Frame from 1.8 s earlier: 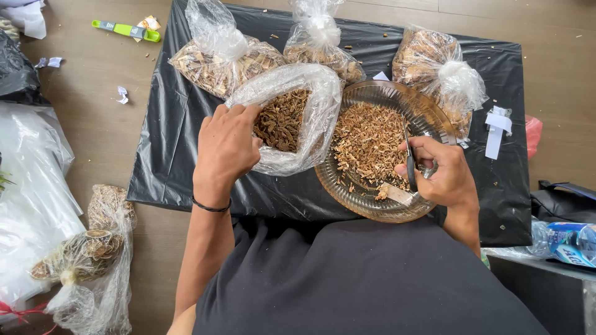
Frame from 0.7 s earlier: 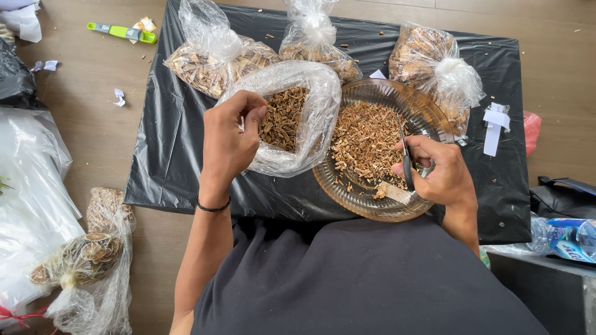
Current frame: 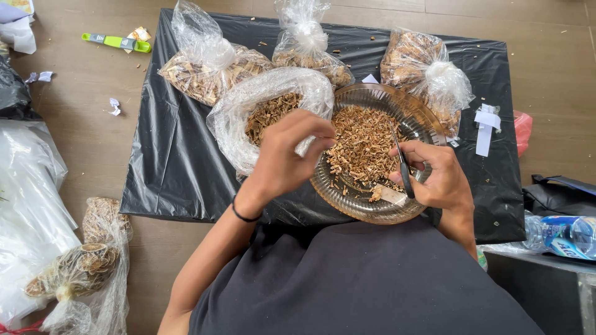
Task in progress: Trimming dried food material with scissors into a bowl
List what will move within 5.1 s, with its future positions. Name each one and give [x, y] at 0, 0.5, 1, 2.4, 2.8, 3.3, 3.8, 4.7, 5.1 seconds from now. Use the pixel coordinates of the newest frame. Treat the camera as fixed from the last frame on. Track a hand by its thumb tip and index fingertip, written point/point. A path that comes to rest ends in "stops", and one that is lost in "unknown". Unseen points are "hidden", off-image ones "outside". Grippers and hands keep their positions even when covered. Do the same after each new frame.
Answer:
pinch of dried brown plant pieces: [333, 139] [380, 142] [380, 145] stops
left hand: [334, 135]/[338, 134] [377, 149]/[382, 138] [375, 147]/[378, 140] [371, 153]/[384, 137] [369, 147]/[376, 140] [370, 150]/[376, 145] [370, 157]/[375, 153] [371, 153]/[373, 154] [368, 152]/[367, 155]
right hand: [391, 175]/[392, 158] [388, 187]/[390, 170] [387, 187]/[389, 172] [386, 179]/[390, 166] stops

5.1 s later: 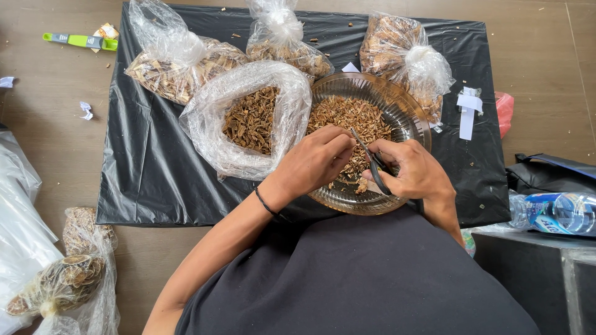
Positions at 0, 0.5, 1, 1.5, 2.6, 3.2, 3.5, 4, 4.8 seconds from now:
left hand: [347, 148]/[347, 152] [345, 148]/[347, 153] [348, 144]/[354, 141] [349, 142]/[351, 142] [346, 140]/[350, 151] stops

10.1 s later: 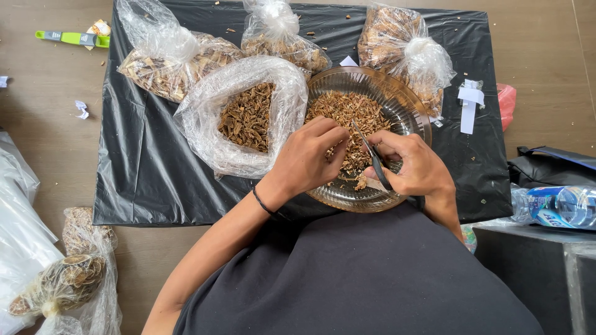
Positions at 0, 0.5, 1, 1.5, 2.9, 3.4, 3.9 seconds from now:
scissors with black and green handles: [374, 158] [385, 146] [461, 149] [435, 163] [419, 176] stops
left hand: [344, 141]/[351, 139] [353, 148]/[341, 159] [338, 151]/[337, 147] [342, 164]/[337, 160] [231, 136]/[241, 120] [243, 134]/[248, 126] [237, 138]/[243, 123]
right hand: [366, 171]/[365, 152] [373, 158]/[379, 133] [449, 162]/[472, 148] [436, 178]/[443, 157] unknown

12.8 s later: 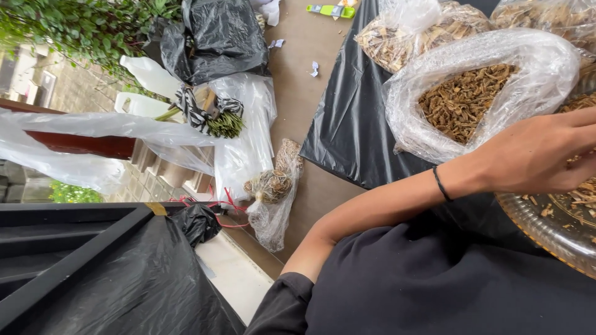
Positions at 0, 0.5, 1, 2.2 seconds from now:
left hand: [593, 161]/outside outside outside outside

